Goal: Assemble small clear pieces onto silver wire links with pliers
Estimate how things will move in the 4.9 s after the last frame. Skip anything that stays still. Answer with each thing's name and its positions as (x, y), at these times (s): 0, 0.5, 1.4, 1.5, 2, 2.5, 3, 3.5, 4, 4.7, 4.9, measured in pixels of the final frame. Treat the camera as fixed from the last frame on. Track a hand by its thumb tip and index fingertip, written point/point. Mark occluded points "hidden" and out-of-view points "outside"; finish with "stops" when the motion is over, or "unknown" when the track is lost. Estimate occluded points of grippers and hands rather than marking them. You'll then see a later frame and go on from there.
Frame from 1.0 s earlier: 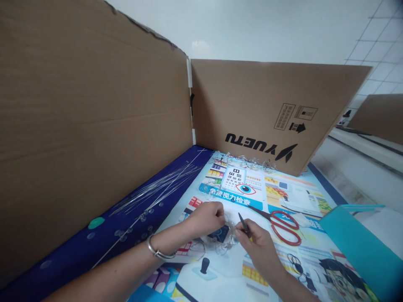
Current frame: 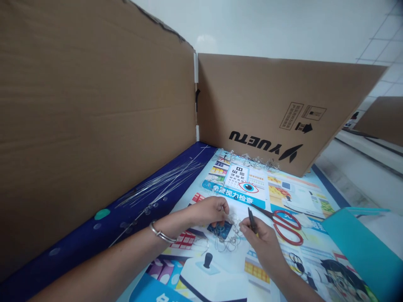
small metal pliers: (253, 222) (258, 220) (238, 225) (238, 225) (236, 228) (237, 228) (241, 224) (240, 225) (245, 224) (242, 235) (242, 234)
silver wire link chain with clear beads: (227, 238) (234, 242) (230, 245) (230, 245) (230, 244) (231, 244) (230, 245) stops
left hand: (227, 218)/(229, 215) (231, 222)/(232, 221) (227, 224)/(232, 220) (227, 224)/(232, 220) (231, 227)/(231, 222) (229, 225)/(232, 222) (224, 226)/(231, 224) (227, 224)/(232, 224) (228, 222)/(232, 225) (226, 222)/(228, 224) (225, 224)/(228, 226)
right hand: (243, 226)/(243, 229) (245, 222)/(246, 225) (239, 228)/(238, 233) (238, 228)/(237, 232) (243, 231)/(236, 228) (244, 232)/(235, 230) (243, 227)/(236, 227) (242, 229)/(238, 230) (244, 226)/(241, 226) (254, 234)/(249, 236) (255, 234)/(249, 236)

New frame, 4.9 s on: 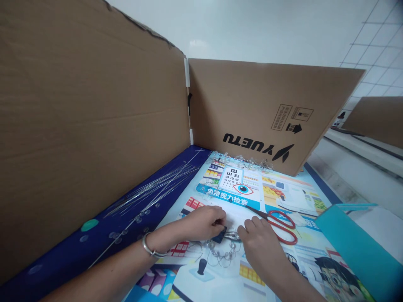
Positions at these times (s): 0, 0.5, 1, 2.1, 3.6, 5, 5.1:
small metal pliers: (237, 237) (236, 237) (235, 236) (235, 233) (227, 254) (233, 241) (233, 241)
silver wire link chain with clear beads: (222, 251) (223, 249) (223, 249) (222, 248) (216, 257) (217, 251) (217, 251)
right hand: (250, 235)/(244, 238) (249, 237)/(243, 239) (249, 237)/(243, 237) (248, 232)/(243, 233) (239, 257)/(235, 255) (245, 242)/(241, 242) (245, 241)/(241, 241)

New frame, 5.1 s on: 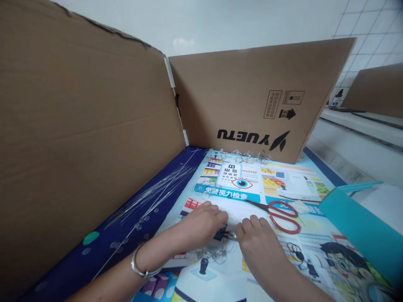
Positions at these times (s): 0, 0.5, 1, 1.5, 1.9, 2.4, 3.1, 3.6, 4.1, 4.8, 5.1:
silver wire link chain with clear beads: (218, 249) (223, 251) stops

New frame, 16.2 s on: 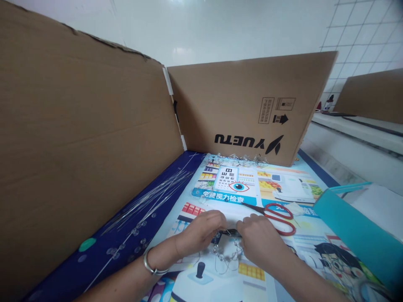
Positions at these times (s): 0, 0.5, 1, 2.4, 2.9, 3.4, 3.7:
small metal pliers: (234, 232) (234, 232) (235, 232) (247, 223) (242, 228) (239, 226) (237, 226)
silver wire link chain with clear beads: (227, 253) (227, 253) (228, 253) (231, 241) stops
left hand: (218, 227)/(223, 234) (217, 227)/(222, 234) (218, 227)/(222, 233) (218, 221)/(222, 224) (220, 222)/(224, 226) (221, 219)/(223, 222) (221, 219)/(223, 222)
right hand: (248, 237)/(244, 236) (248, 236)/(245, 238) (248, 235)/(244, 237) (254, 225)/(256, 229) (257, 230)/(252, 231) (252, 228)/(248, 228) (250, 226)/(247, 228)

